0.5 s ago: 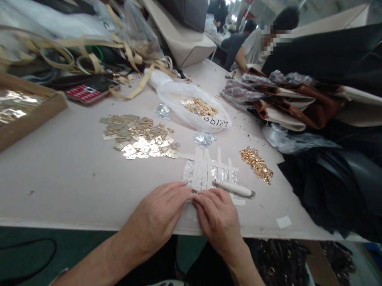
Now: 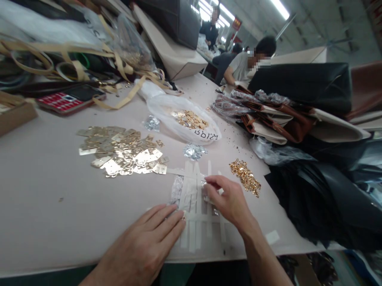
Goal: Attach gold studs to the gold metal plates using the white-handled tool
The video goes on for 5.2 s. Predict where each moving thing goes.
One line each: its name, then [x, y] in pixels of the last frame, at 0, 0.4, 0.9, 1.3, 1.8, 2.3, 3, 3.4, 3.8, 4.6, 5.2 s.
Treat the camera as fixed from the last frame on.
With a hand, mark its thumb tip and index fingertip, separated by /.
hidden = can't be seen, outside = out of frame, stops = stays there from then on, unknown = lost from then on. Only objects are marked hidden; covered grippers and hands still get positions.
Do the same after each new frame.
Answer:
white-handled tool: [224, 206] [224, 206] [224, 206] [224, 206] [224, 206] [220, 204] [214, 215] [212, 214] [221, 219] [215, 219] [221, 216]
small silver washer: hidden hidden [198, 156] [190, 200] [184, 215] [182, 218] hidden hidden hidden hidden hidden
left hand: [167, 234]/[187, 224] [174, 239]/[186, 225] stops
right hand: [208, 186]/[203, 182] [199, 161]/[195, 156] [202, 160]/[197, 155] [194, 203]/[191, 199] [191, 219]/[185, 218] [212, 209]/[211, 195] [241, 198]/[235, 220] [229, 196]/[232, 216] [225, 199]/[225, 224] [201, 202]/[209, 227] [216, 198]/[219, 223]

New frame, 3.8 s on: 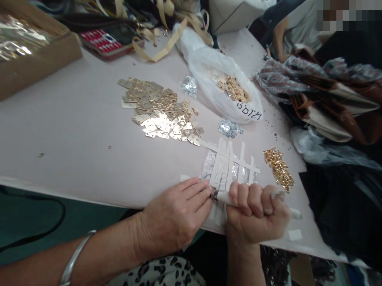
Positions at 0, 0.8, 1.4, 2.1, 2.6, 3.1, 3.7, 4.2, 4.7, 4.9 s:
white-handled tool: [254, 204] [254, 204] [256, 202] [311, 237] [291, 233] [281, 237] [260, 222] [253, 217] [267, 238] [265, 237]
gold metal plate: [213, 192] [213, 192] [214, 194] [212, 194] [216, 205] [220, 217] [214, 216] stops
left hand: [208, 213]/[213, 202] [208, 211]/[214, 201] [208, 211]/[213, 201] [206, 207]/[210, 206] [212, 200]/[220, 201] [216, 235]/[218, 231] [204, 235]/[216, 229] [207, 232]/[217, 223] [207, 232]/[216, 222] [204, 232]/[213, 228]
right hand: [276, 189]/[266, 212] [254, 184]/[254, 212] [267, 185]/[263, 211] [282, 197]/[276, 228] [288, 206]/[288, 237] [293, 217]/[283, 241] [283, 206]/[272, 224] [279, 203]/[269, 220] [256, 223]/[252, 246] [260, 222]/[262, 250]

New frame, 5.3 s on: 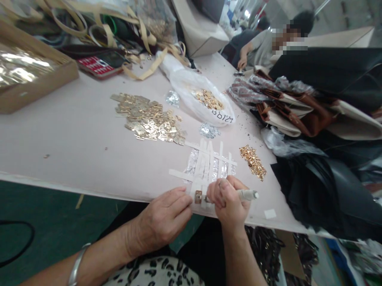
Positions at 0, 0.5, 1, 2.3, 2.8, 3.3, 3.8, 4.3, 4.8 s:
white-handled tool: [234, 195] [211, 173] [225, 154] hidden hidden [234, 169] stops
gold metal plate: hidden hidden hidden [179, 158] [176, 166] [193, 174] [194, 172] [196, 173] [203, 174]
gold stud: hidden hidden hidden hidden hidden [204, 178] [196, 178] [197, 174] [205, 174]
left hand: [187, 210]/[190, 216] [167, 167]/[175, 166] [175, 145]/[186, 142] [182, 149]/[180, 147] [186, 174]/[182, 160] [198, 173]/[197, 170] [198, 174]/[197, 172] [198, 176]/[197, 175] [205, 177]/[208, 176]
right hand: [219, 180]/[224, 202] [203, 179]/[205, 181] [220, 154]/[225, 148] unknown

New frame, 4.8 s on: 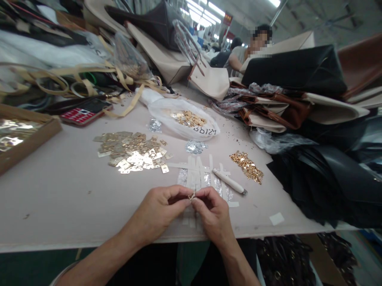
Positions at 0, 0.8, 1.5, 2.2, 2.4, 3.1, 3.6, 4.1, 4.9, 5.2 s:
white-handled tool: [229, 181] [229, 181] [229, 181] [229, 181] [229, 181] [229, 181] [229, 181] [229, 181] [224, 176] [235, 171]
gold metal plate: [192, 195] [199, 190] hidden hidden hidden [188, 198] [189, 198] [187, 196] [188, 199] [190, 197]
small silver washer: hidden hidden hidden [199, 146] [201, 150] [201, 177] [195, 187] [187, 192] [188, 199] hidden
left hand: [192, 199]/[197, 197] [192, 193]/[200, 192] [185, 210]/[195, 201] [185, 212]/[194, 202] [181, 209]/[194, 202] [183, 212]/[193, 205] [185, 213]/[192, 205] [185, 214]/[192, 203] [184, 213]/[191, 207] [185, 212]/[193, 203]
right hand: [194, 199]/[195, 199] [205, 189]/[205, 188] [203, 152]/[197, 148] [200, 150]/[197, 147] [200, 154]/[200, 151] [203, 181]/[201, 175] [196, 192]/[194, 188] [193, 196]/[186, 194] [217, 179]/[216, 172] [233, 175]/[232, 168]

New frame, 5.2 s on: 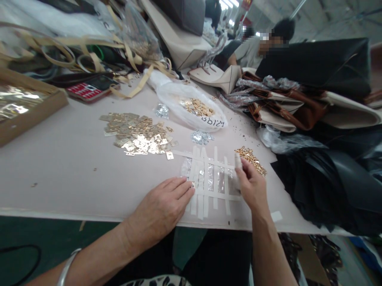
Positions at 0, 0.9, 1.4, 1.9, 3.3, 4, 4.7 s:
white-handled tool: [239, 165] [209, 181] [212, 181] [209, 179] [243, 200] [213, 185] [209, 180]
left hand: [187, 199]/[195, 192] [184, 202]/[194, 192] [185, 202]/[194, 195] [186, 202]/[194, 193] [192, 211]/[189, 214] [185, 204]/[193, 198] [181, 204]/[185, 203]
right hand: [237, 169]/[237, 162] [235, 158]/[230, 175] [235, 162]/[230, 180] [217, 165]/[213, 185] [251, 179]/[247, 198] [235, 166]/[231, 180] [214, 166]/[216, 188]

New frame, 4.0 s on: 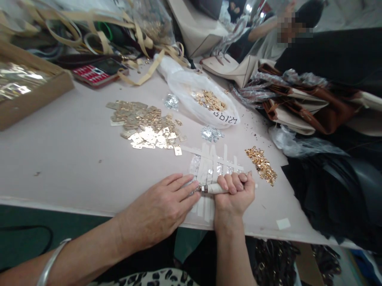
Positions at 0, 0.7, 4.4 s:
white-handled tool: [224, 188] [227, 187] [246, 194]
left hand: [193, 205]/[201, 198] [188, 205]/[193, 204] [208, 189]/[210, 184]
right hand: [250, 169]/[244, 183] [233, 170]/[232, 195] [205, 204]/[201, 209]

